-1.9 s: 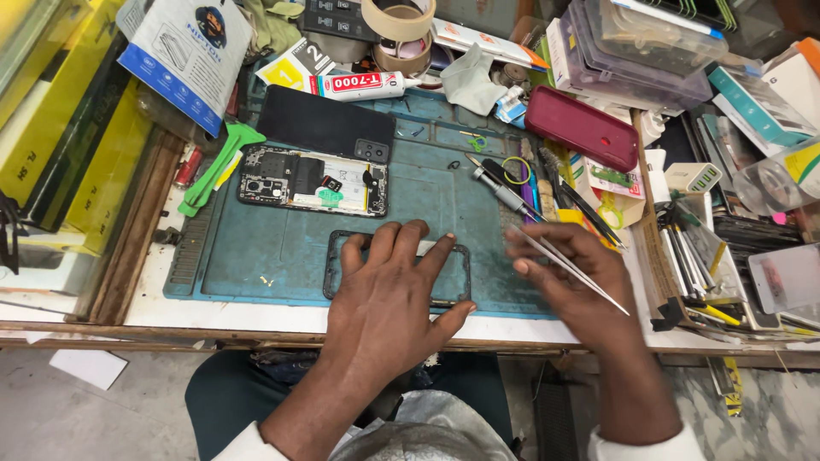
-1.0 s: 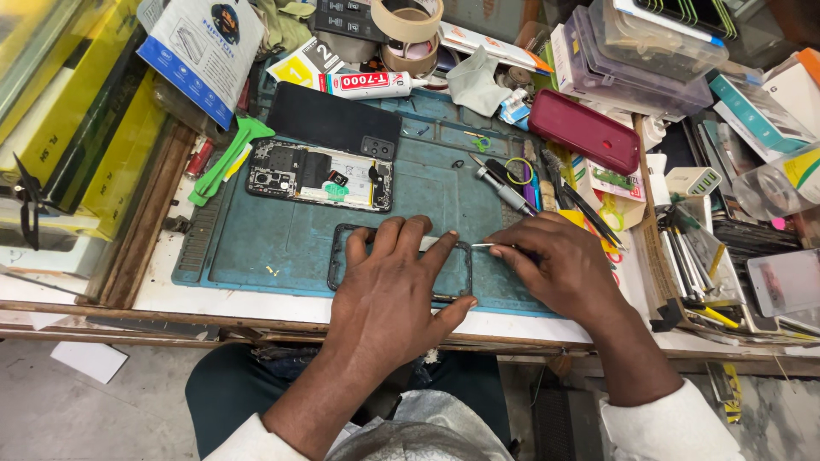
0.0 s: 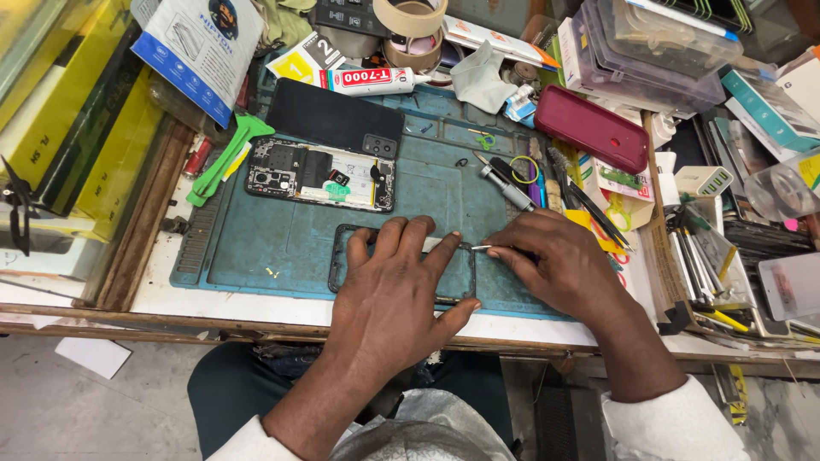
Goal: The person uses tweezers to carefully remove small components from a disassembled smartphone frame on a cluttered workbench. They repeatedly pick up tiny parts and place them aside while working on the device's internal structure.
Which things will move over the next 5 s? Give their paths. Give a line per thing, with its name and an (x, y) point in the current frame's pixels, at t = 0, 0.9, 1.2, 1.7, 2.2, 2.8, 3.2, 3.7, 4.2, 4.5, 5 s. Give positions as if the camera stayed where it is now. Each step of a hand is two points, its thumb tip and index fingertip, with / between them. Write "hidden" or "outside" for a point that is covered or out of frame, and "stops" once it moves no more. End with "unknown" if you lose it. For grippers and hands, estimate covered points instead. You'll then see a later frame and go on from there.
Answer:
metal tweezers: (502, 248) (488, 245) (484, 245) (481, 235) (497, 230) (488, 237) (529, 281) (534, 303) (529, 301) (514, 300) (522, 298)
black hollow phone frame: (402, 264) (401, 264) (400, 265) (398, 265) (398, 268) (400, 271) (445, 271) (445, 264) stops
left hand: (473, 308)/(450, 236) (472, 307)/(448, 234) (471, 306)/(448, 235) (470, 309)/(445, 235) (469, 313)/(436, 237) (467, 327)/(443, 240) (457, 347)/(496, 271) (477, 356)/(487, 262) (466, 347)/(485, 260) unknown
right hand: (493, 257)/(491, 245) (493, 250)/(485, 235) (487, 254)/(484, 238) (489, 241)/(480, 234) (497, 253)/(484, 235) (493, 240)/(486, 234) (535, 286)/(529, 274) (522, 315)/(522, 299) (518, 315)/(515, 296) stops

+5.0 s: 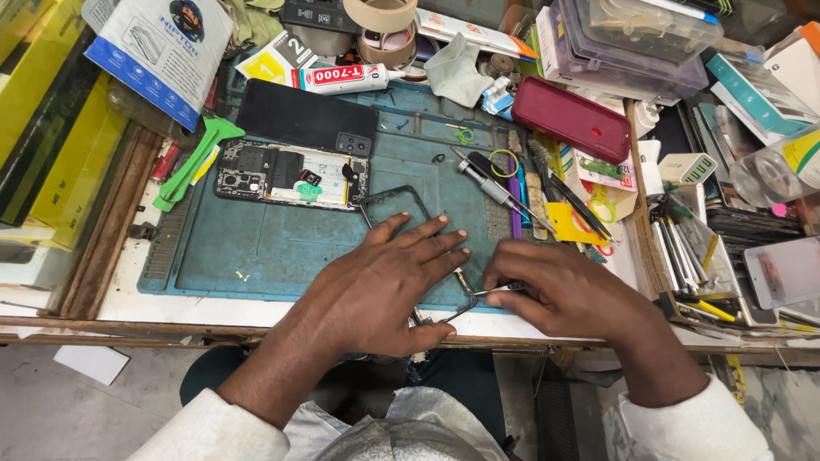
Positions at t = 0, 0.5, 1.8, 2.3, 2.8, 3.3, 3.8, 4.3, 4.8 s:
metal tweezers: (501, 289) (499, 288) (491, 287) (488, 284) (494, 284) (505, 283) (490, 282) stops
right hand: (496, 301)/(496, 285) (495, 296)/(492, 281) (492, 297)/(495, 276) (492, 291)/(492, 282) (495, 294)/(497, 283) (491, 298)/(493, 280) (489, 286)/(484, 272) (491, 288)/(490, 276) (488, 289)/(488, 278)

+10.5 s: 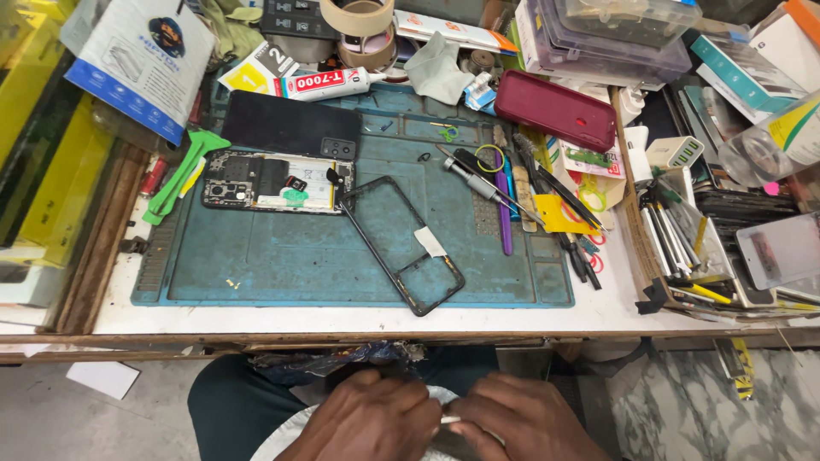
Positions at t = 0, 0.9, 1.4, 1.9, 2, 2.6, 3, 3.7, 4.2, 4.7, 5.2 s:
metal tweezers: (451, 419) (467, 419) (412, 436) hidden hidden hidden (439, 340) (455, 345) (464, 287) (550, 253) (568, 272)
black hollow phone frame: (402, 246) (402, 246) (402, 246) (402, 246) (402, 246) (402, 246) (402, 246) (395, 257) (384, 282) (389, 274) (380, 244)
left hand: (425, 433)/(412, 429) (348, 453)/(352, 426) (395, 448)/(389, 437) (413, 455)/(401, 460) (406, 451)/outside (436, 431)/(433, 433) (399, 387)/(398, 341) (377, 379)/(377, 341) (370, 389)/(365, 360) (421, 322)/(416, 245) (411, 292)/(416, 221)
right hand: (461, 430)/(462, 414) (475, 432)/(471, 417) (433, 442)/(426, 424) outside/(450, 456) outside/(453, 456) (461, 453)/(468, 418) (459, 359)/(456, 330) (448, 332)/(451, 308) (476, 295)/(448, 260) (548, 257)/(547, 229) (542, 269)/(542, 239)

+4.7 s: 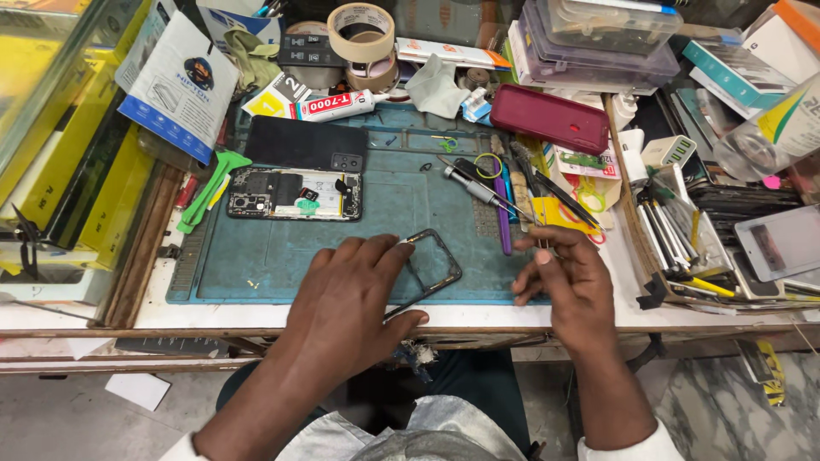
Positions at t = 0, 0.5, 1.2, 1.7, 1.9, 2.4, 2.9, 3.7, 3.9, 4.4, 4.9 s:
metal tweezers: (543, 250) (561, 267) (503, 299) (491, 300) (485, 301) (488, 301) (492, 300) (497, 301) (481, 295) (490, 302) (500, 294)
black hollow phone frame: (391, 277) (383, 249) stops
left hand: (416, 316)/(409, 243) (409, 290)/(411, 223) (439, 265)/(423, 208) (441, 261)/(423, 207) (441, 261)/(423, 207) (440, 261)/(424, 207) stops
right hand: (541, 254)/(539, 227) (536, 266)/(535, 237) (470, 278)/(479, 267) (462, 279)/(472, 268) (459, 275)/(466, 263) (462, 274)/(474, 269) (463, 275)/(476, 271) (465, 273)/(479, 271) (459, 269)/(467, 261) (461, 274)/(473, 268) (466, 265)/(476, 256)

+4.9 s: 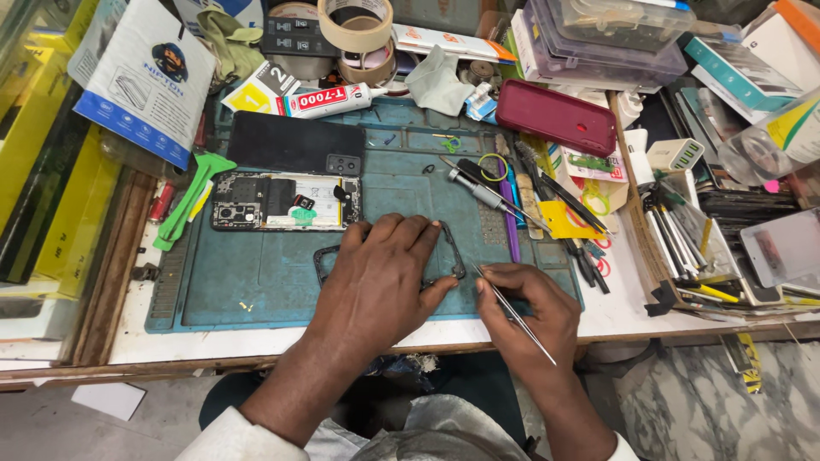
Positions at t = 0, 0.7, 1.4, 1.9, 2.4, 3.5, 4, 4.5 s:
metal tweezers: (516, 316) (488, 300) (500, 289) (494, 282) (492, 277) (508, 271) stops
right hand: (479, 284)/(490, 275) (462, 270)/(471, 265) (465, 261)/(475, 257) (460, 258)/(469, 255) (458, 253)/(464, 246) stops

